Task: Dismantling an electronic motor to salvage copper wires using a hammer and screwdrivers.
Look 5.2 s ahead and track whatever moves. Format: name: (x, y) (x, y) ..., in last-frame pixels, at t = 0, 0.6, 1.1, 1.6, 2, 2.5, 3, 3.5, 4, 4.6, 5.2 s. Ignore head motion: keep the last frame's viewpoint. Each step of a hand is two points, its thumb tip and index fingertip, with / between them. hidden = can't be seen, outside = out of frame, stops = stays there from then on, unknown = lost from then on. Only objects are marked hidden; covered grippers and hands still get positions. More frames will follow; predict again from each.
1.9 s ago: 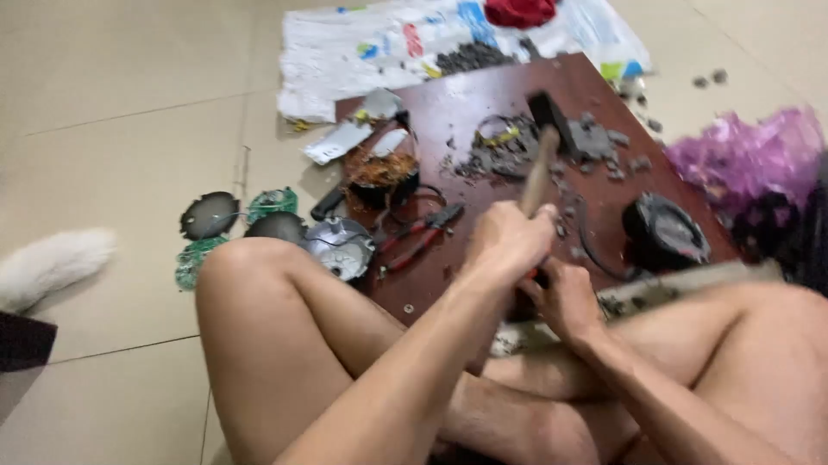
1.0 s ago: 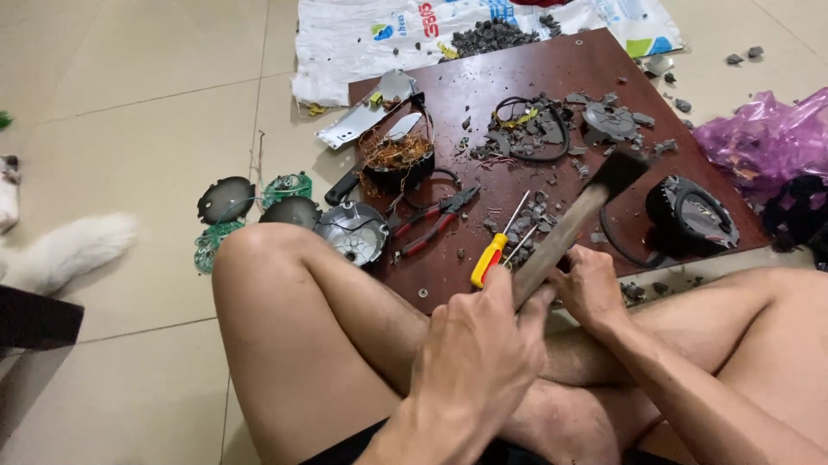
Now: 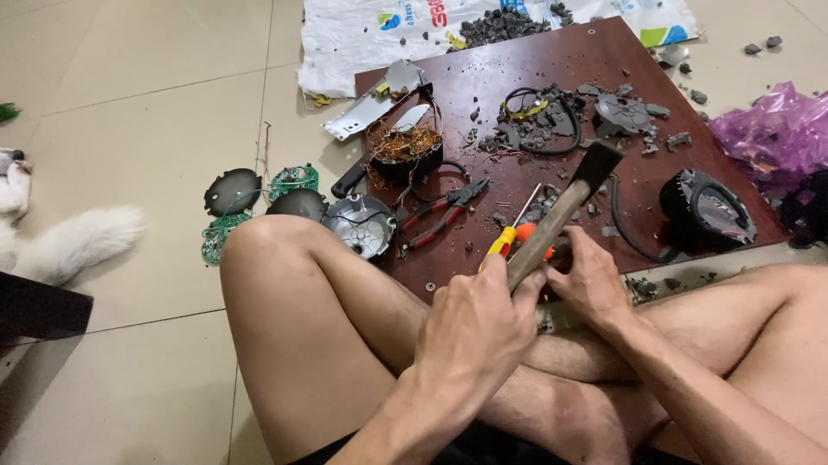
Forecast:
wooden-handled hammer: (550, 226) (469, 202) (492, 197) (492, 197) (492, 197) (492, 197) (492, 197) (492, 197) (492, 197) (496, 190) (539, 214)
orange and blue screwdriver: (536, 242) (510, 226) (521, 181) (539, 208) hidden hidden hidden hidden (553, 236) (557, 236) (562, 240)
left hand: (534, 270)/(512, 300) (472, 235)/(457, 239) (527, 213)/(534, 194) (539, 218)/(527, 215) (530, 258)/(516, 262) (543, 245)/(533, 248) (567, 230)/(550, 231) (568, 221)/(556, 218) (504, 226)/(467, 218) (495, 218)/(472, 227) (544, 251)/(517, 265)
right hand: (545, 269)/(560, 230) (538, 257)/(559, 253) (559, 267)/(567, 244) (559, 264)/(562, 249) (556, 260)/(561, 252) (557, 263)/(560, 254) (554, 269)/(560, 253) (553, 255)/(558, 256) stops

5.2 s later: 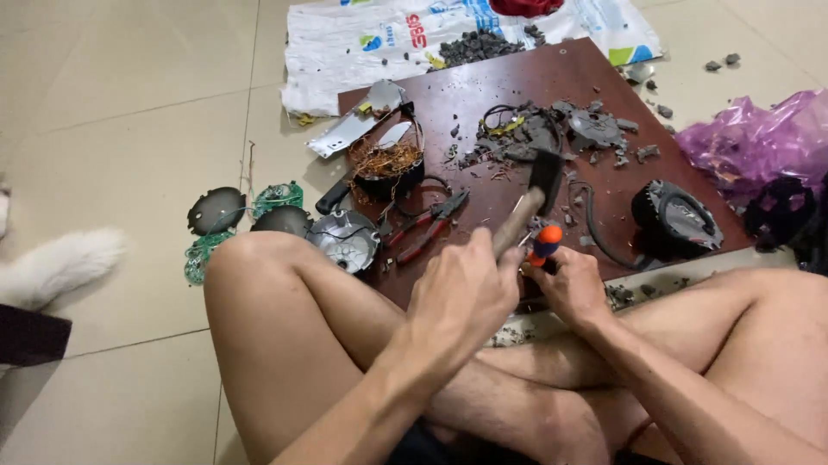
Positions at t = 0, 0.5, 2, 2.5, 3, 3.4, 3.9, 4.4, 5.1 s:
wooden-handled hammer: (516, 222) (578, 204) (560, 224) (559, 219) (560, 223) (567, 241) (532, 205) (454, 246) (454, 246)
orange and blue screwdriver: (543, 248) (567, 242) (564, 236) (580, 243) (565, 236) (576, 245) (569, 255) (566, 269) (534, 242)
left hand: (520, 258)/(496, 272) (574, 251)/(541, 259) (566, 253)/(532, 273) (562, 253)/(527, 271) (562, 257)/(531, 267) (562, 278)/(535, 282) (539, 236)/(522, 247) (572, 230)/(534, 237) (530, 235)/(511, 232)
right hand: (531, 266)/(534, 265) (558, 256)/(553, 268) (543, 264)/(550, 264) (550, 269)/(558, 273) (536, 262)/(546, 280) (555, 266)/(549, 273) (540, 262)/(552, 261) (541, 255)/(541, 254) (546, 253)/(547, 243)

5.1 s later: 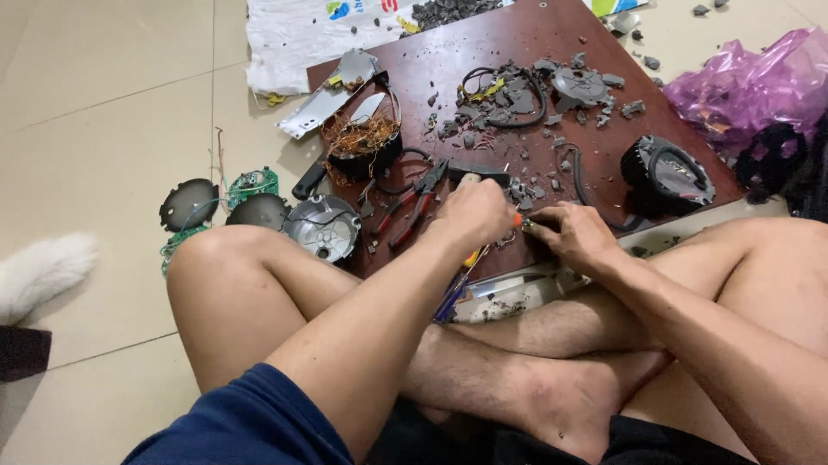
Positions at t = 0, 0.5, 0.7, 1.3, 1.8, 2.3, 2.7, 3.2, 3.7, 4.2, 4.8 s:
orange and blue screwdriver: (516, 220) hidden hidden hidden hidden (496, 236) (503, 232) hidden hidden hidden hidden
left hand: (511, 213)/(493, 211) (535, 211)/(522, 208) (547, 231)/(534, 224) (519, 221)/(503, 231) (505, 236)/(488, 252) (493, 237)/(488, 256) (502, 230)/(495, 252) (533, 220)/(517, 234) (512, 227)/(502, 240) (527, 229)/(516, 237) (517, 218)/(509, 232)
right hand: (531, 230)/(531, 220) (535, 232)/(538, 229) (538, 226)/(537, 234) (533, 224)/(537, 220) (539, 237)/(547, 218) (531, 239)/(551, 231) (528, 247)/(544, 233) (531, 243)/(542, 234) (521, 243)/(542, 240) (529, 241)/(542, 237) (525, 240)/(538, 234)

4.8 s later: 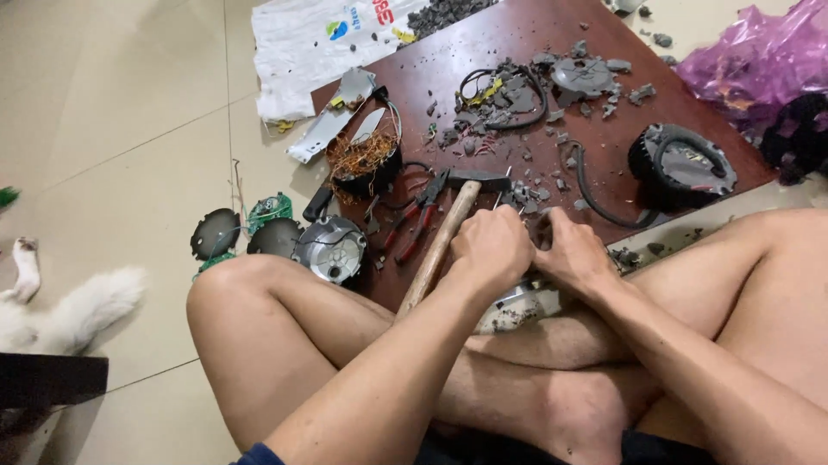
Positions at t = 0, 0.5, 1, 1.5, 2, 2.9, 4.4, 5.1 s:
small yellow-taped motor coil piece: (542, 236) (542, 234) hidden hidden hidden hidden (518, 253) (525, 259)
left hand: (510, 229)/(506, 243) (515, 236)/(510, 242) (539, 220)/(514, 228) (528, 208)/(519, 211) (517, 203)/(511, 205) (516, 218)/(520, 222) (528, 265)/(528, 260) (517, 249)/(525, 251)
right hand: (527, 247)/(542, 238) (534, 236)/(542, 235) (531, 241)/(530, 229) (520, 229)/(531, 224) (525, 234)/(516, 229) (541, 222)/(544, 206) (541, 263)/(532, 255) (544, 258)/(539, 260)

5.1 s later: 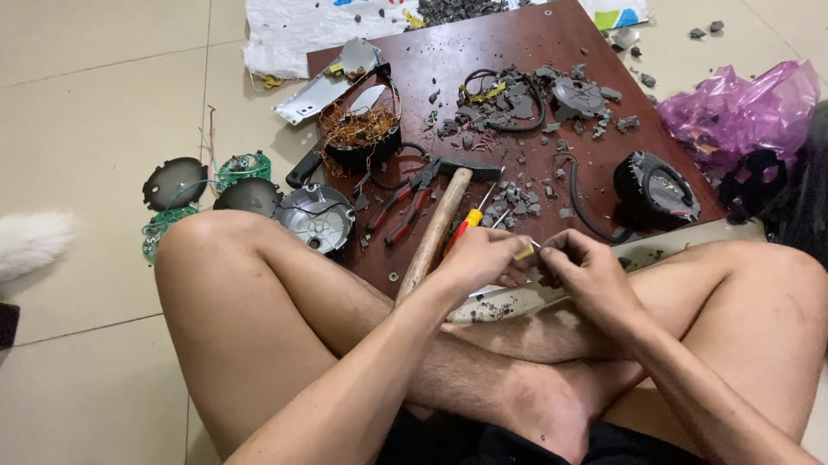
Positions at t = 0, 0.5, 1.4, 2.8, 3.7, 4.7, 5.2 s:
small yellow-taped motor coil piece: (525, 254) (540, 253) (547, 260) (559, 255) (543, 262) (564, 249) (569, 258)
strip of yellow tape: hidden hidden (549, 258) (559, 252) hidden (563, 242) (571, 254)
left hand: (523, 243)/(524, 248) (540, 242)/(522, 232) (550, 247)/(546, 258) (547, 246)/(540, 243) (539, 250)/(521, 257) (554, 233)/(546, 253) (567, 267)/(550, 259)
right hand: (544, 255)/(537, 258) (544, 241)/(539, 237) (557, 259)/(554, 259) (578, 255)/(568, 249) (531, 250)/(536, 287) (568, 236)/(592, 258) (579, 245)/(605, 266)

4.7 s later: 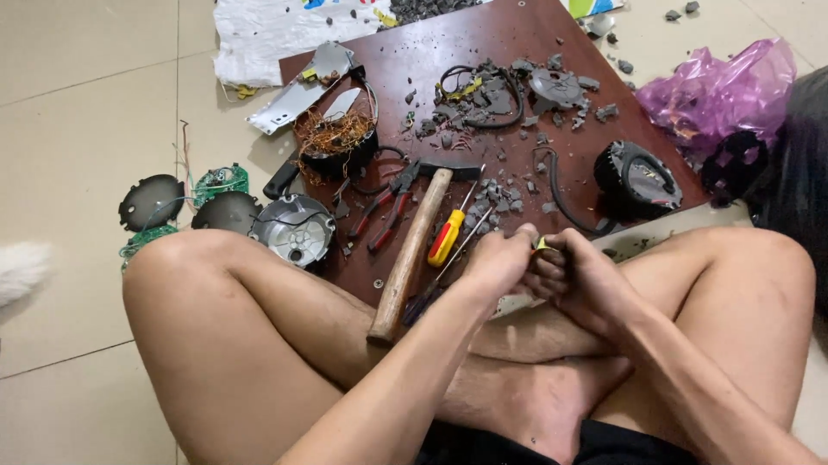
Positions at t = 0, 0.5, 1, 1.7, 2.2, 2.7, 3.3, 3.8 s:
small yellow-taped motor coil piece: (545, 249) (549, 258) (543, 260) (516, 251) (512, 268) (498, 282) (503, 275) (508, 268)
strip of yellow tape: (542, 243) (550, 255) (545, 259) (510, 241) (519, 265) (494, 280) (525, 200) (587, 140)
left hand: (534, 233)/(528, 253) (547, 268)/(530, 260) (539, 239)/(535, 245) (517, 242)/(502, 247) (508, 250)/(503, 264) (495, 262)/(491, 268) (501, 260)/(490, 265) (507, 251)/(496, 264)
right hand: (546, 236)/(572, 258) (558, 245)/(585, 265) (563, 244)/(583, 261) (523, 254)/(518, 222) (516, 273)/(515, 275) (499, 285)/(513, 293) (520, 194)/(522, 191) (506, 273)/(506, 250)

